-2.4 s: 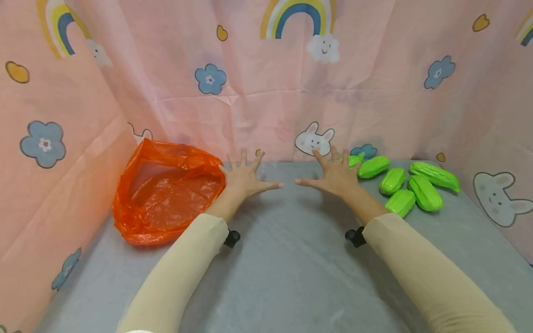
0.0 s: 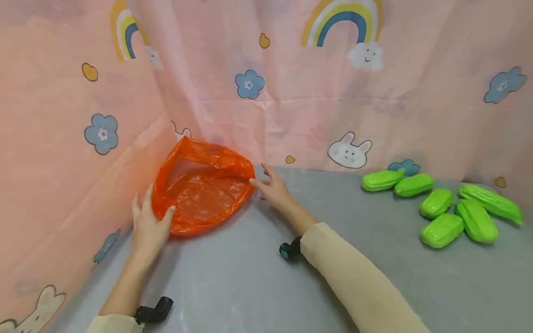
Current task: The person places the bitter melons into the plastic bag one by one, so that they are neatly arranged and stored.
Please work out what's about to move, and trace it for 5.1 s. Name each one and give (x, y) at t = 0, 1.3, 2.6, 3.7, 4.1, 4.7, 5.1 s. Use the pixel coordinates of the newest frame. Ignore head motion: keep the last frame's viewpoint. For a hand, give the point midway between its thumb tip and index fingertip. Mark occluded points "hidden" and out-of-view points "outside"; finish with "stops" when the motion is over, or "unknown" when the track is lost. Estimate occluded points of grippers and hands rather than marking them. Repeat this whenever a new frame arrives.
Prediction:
orange plastic bag: (204, 187) (236, 186) (253, 188) stops
left hand: (171, 194) (205, 188) (219, 186) (222, 190) stops
right hand: (263, 171) (291, 181) (353, 167) (448, 188) (439, 197) (446, 210) (446, 212)

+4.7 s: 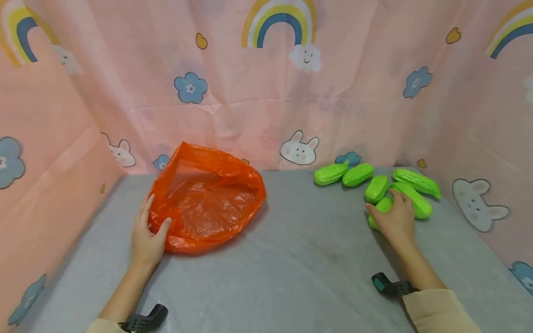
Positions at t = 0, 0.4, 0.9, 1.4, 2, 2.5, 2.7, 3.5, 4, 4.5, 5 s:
green bitter melon: (381, 212) (379, 210) (382, 209) (381, 209) (384, 210) (383, 203) (368, 194) (281, 167) (240, 162) (240, 168) (243, 166)
right hand: (385, 195) (385, 197) (388, 196) (388, 195) (395, 194) (394, 187) (380, 176) (289, 147) (252, 140) (251, 149) (250, 153)

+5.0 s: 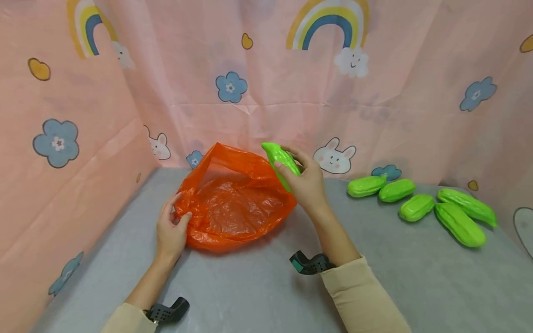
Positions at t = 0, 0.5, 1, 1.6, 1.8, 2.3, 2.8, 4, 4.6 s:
green bitter melon: (282, 166) (275, 174) (271, 181) (268, 191) (267, 194) (266, 197) (265, 199) (266, 203) (267, 203)
right hand: (285, 155) (277, 163) (274, 172) (271, 182) (269, 186) (268, 189) (267, 193) (269, 185) (281, 172)

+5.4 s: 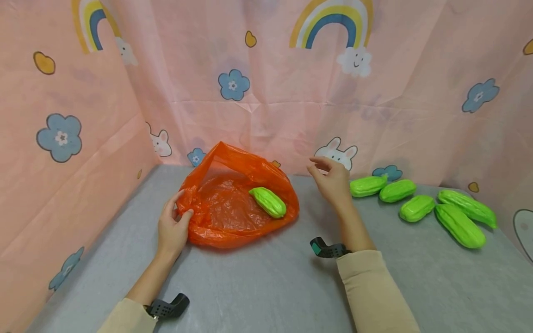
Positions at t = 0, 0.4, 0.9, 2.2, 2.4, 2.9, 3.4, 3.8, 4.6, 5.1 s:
green bitter melon: (367, 186) (367, 186) (367, 186) (364, 185) (363, 185) (354, 188) (351, 185) (347, 185) (342, 186) (341, 179)
right hand: (316, 161) (329, 162) (347, 167) (364, 176) (363, 177) (358, 175) (360, 177) (358, 177) (347, 178) (347, 171)

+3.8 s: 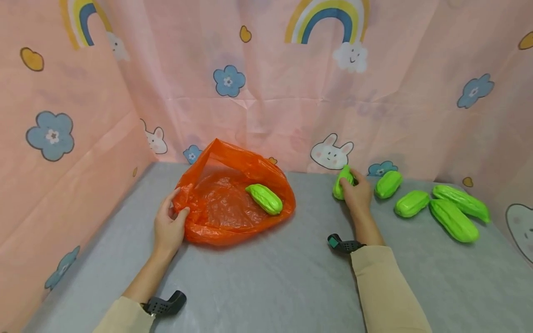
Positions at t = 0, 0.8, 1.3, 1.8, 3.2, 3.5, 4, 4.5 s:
green bitter melon: (343, 182) (338, 183) (337, 176) (337, 167) (296, 162) (288, 164) (274, 173) (262, 182)
right hand: (354, 174) (344, 175) (343, 168) (343, 157) (300, 151) (291, 155) (276, 165) (263, 177)

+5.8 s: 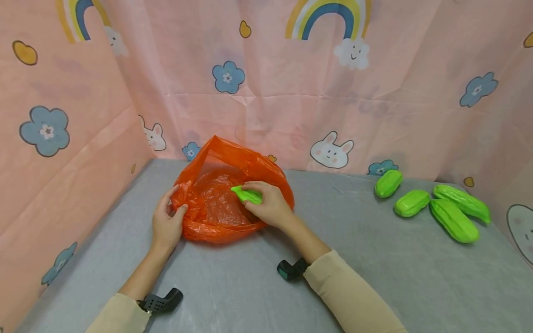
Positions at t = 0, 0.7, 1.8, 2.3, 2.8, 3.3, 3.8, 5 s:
green bitter melon: (248, 195) (244, 203) (249, 208) stops
right hand: (250, 194) (245, 203) (251, 191) (265, 174) (296, 164) (341, 155) (368, 153) (388, 170)

